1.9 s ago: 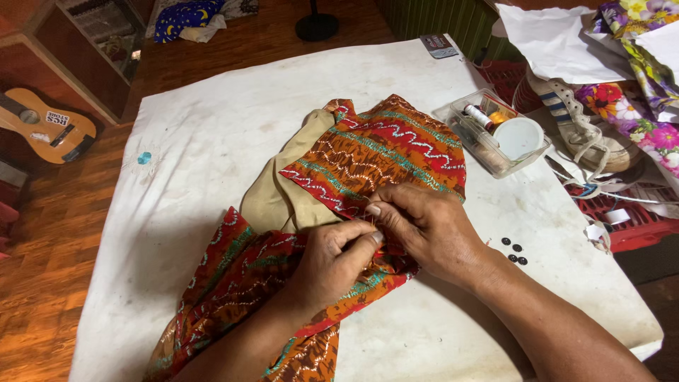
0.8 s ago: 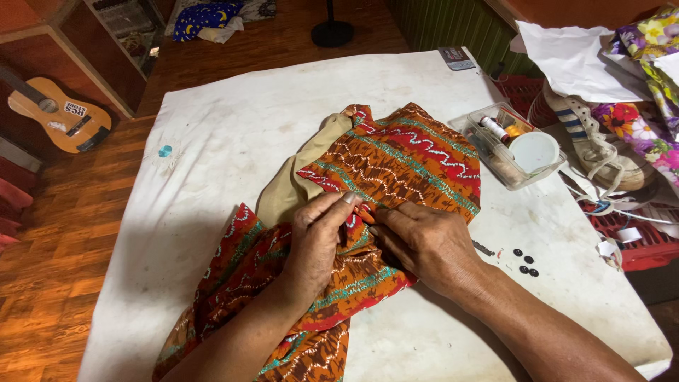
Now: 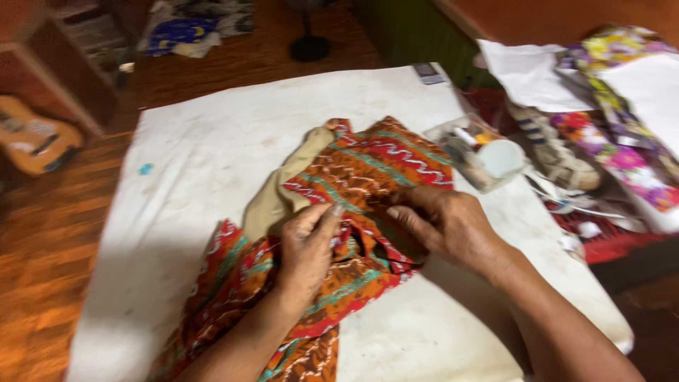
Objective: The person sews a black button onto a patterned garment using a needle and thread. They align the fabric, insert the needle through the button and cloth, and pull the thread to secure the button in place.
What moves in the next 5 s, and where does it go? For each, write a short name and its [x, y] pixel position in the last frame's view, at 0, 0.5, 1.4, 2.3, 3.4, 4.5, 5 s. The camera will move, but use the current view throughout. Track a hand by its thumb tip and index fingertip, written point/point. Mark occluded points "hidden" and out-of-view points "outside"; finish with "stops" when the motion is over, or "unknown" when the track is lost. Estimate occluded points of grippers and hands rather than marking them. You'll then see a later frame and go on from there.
small dark razor blade: [462, 247] [462, 247] hidden [350, 208] [359, 211] [344, 209] [347, 214]
right hand: [395, 215]/[397, 200] [502, 259]/[492, 237] [477, 238]/[479, 230] [366, 219]/[366, 207] [378, 219]/[368, 216] [359, 212]/[351, 218] [365, 219]/[357, 219]

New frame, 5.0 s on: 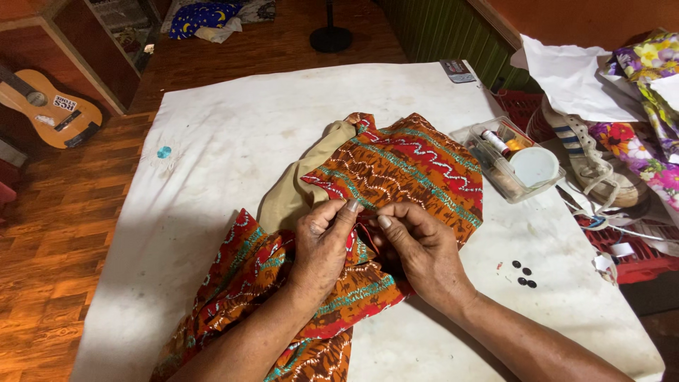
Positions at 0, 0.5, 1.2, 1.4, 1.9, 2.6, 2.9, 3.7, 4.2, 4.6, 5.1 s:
small dark razor blade: [368, 214] [364, 221] [367, 220] [366, 220] [361, 221] [362, 215] [360, 213] [359, 217] [365, 213] [389, 199] [439, 211]
needle with orange thread: hidden hidden hidden hidden [357, 214] hidden hidden hidden hidden [358, 206] [342, 209]
left hand: [354, 203]/[362, 212] [357, 206]/[368, 216] [354, 205]/[364, 212] [351, 204]/[363, 212] [348, 203]/[362, 212] [344, 198]/[359, 201] [345, 198]/[358, 200] [349, 202]/[356, 201] [351, 204]/[355, 201] [352, 202]/[357, 203] [333, 191]/[343, 194]
right hand: [387, 221]/[377, 221] [376, 234]/[367, 236] [377, 237]/[375, 231] [374, 237]/[372, 233] [372, 235]/[371, 234] [373, 225]/[373, 222] [369, 223]/[372, 215] [376, 244]/[369, 216] [388, 238]/[378, 214] [414, 216]/[403, 198] [385, 225]/[390, 217]

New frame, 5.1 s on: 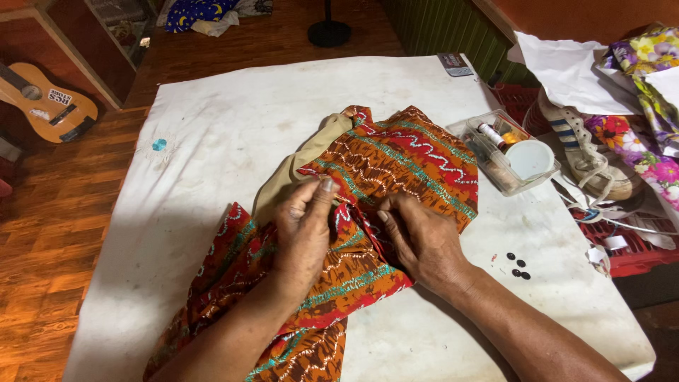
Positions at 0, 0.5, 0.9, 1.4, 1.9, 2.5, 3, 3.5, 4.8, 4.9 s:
small dark razor blade: [431, 201] [470, 211] [498, 219] [506, 231] stops
needle with orange thread: [339, 199] hidden hidden hidden hidden [398, 218] [389, 210] [400, 203] [423, 283] [445, 272]
left hand: [331, 182]/[340, 185] [354, 199]/[357, 210] [393, 235]/[397, 244] [409, 258]/[404, 281] [397, 269]/[385, 291] [366, 221]/[367, 242] [339, 191]/[346, 209] [306, 175]/[317, 186] [351, 208]/[342, 201] [352, 210]/[342, 200]
right hand: [382, 215]/[387, 208] [456, 194]/[453, 179] [507, 220]/[503, 210] [492, 196]/[481, 180] [386, 271]/[371, 255] [420, 221]/[412, 242] [413, 232]/[414, 246] [431, 211]/[431, 196] [446, 290]/[434, 280] [455, 277]/[446, 263]

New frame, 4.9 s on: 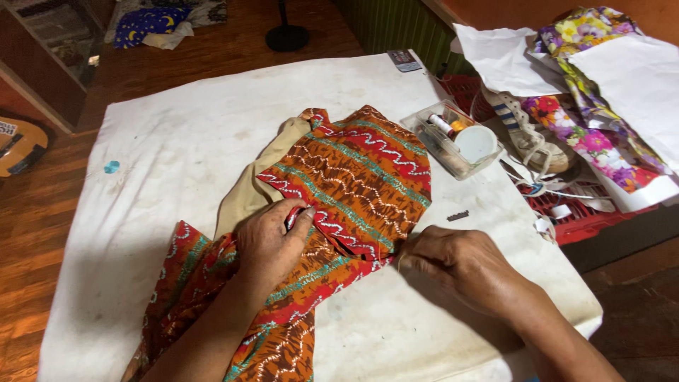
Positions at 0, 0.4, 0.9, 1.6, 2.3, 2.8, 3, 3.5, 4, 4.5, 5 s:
orange and red patterned garment: [293, 236] [292, 238] [295, 240] [276, 254] [267, 252] [267, 237] [271, 234] [272, 235] [268, 238] [240, 235] [263, 247]
needle with orange thread: [394, 261] [425, 245] hidden hidden hidden hidden hidden [394, 251] stops
left hand: [311, 213]/[301, 205] [309, 215]/[300, 205] [276, 200]/[266, 189] [214, 262]/[205, 242] [163, 254]/[172, 258] [126, 241]/[135, 246] [147, 241]/[156, 237] [158, 254]/[159, 246] [158, 254]/[155, 244] [59, 204]/[72, 199] [151, 216]/[142, 196]
right hand: [410, 266]/[401, 254] [431, 248]/[433, 239] [429, 256]/[437, 249] [366, 224]/[364, 211] [340, 186]/[346, 155] [402, 195]/[416, 154] [377, 223]/[389, 203] [362, 323]/[356, 302] [355, 169]/[367, 132] [344, 122]/[350, 138] [349, 157]/[357, 168]

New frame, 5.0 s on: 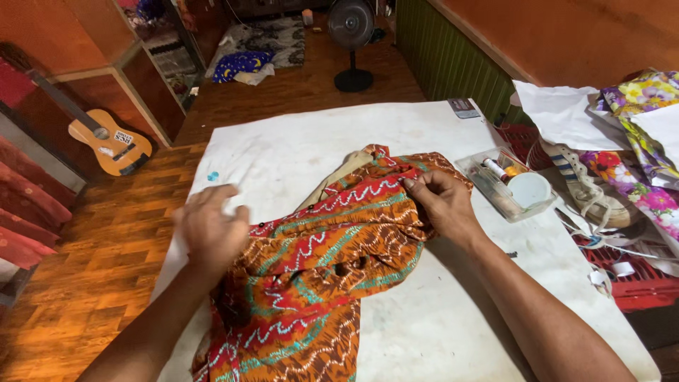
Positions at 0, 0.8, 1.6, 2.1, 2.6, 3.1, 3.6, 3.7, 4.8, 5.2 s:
orange and red patterned garment: [324, 249] [333, 242] [334, 239] [342, 228] [339, 230] [335, 229] [334, 228] [333, 227] [341, 232] [343, 228]
left hand: [243, 209]/[238, 193] [359, 220]/[346, 193] [352, 223]/[343, 205] [345, 218]/[339, 212] [327, 207]/[324, 200] [343, 210]/[343, 202] [338, 209]/[339, 202] [338, 207]/[339, 201] [353, 217]/[348, 207] [356, 218]/[351, 207]
right hand: [409, 182]/[414, 192] [426, 182]/[426, 192] [380, 170]/[374, 171] [448, 99]/[452, 107] [457, 140]/[461, 136] [372, 196]/[359, 168] [367, 207]/[361, 192] [366, 207]/[354, 183] [380, 224]/[380, 214] [371, 228]/[373, 218]

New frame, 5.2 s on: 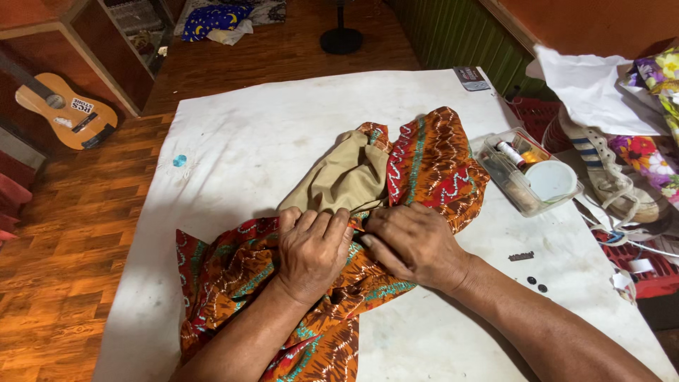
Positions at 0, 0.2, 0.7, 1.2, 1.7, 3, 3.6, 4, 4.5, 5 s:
small metal pin: hidden hidden hidden hidden hidden [363, 212] [392, 190] [477, 143] hidden hidden
left hand: [351, 225]/[345, 213] [351, 225]/[347, 213] [352, 227]/[349, 213] [353, 229]/[349, 218] [354, 231]/[349, 216] [353, 229]/[348, 220] [355, 230]/[356, 217] [344, 232]/[348, 223] stops
right hand: [370, 239]/[372, 227] [374, 228]/[373, 214] [370, 235]/[368, 221] [369, 240]/[365, 221] [373, 227]/[369, 216] [376, 223]/[378, 220] [402, 194]/[396, 197] [480, 153]/[475, 154] [505, 182]/[506, 183] [436, 185]/[439, 172]

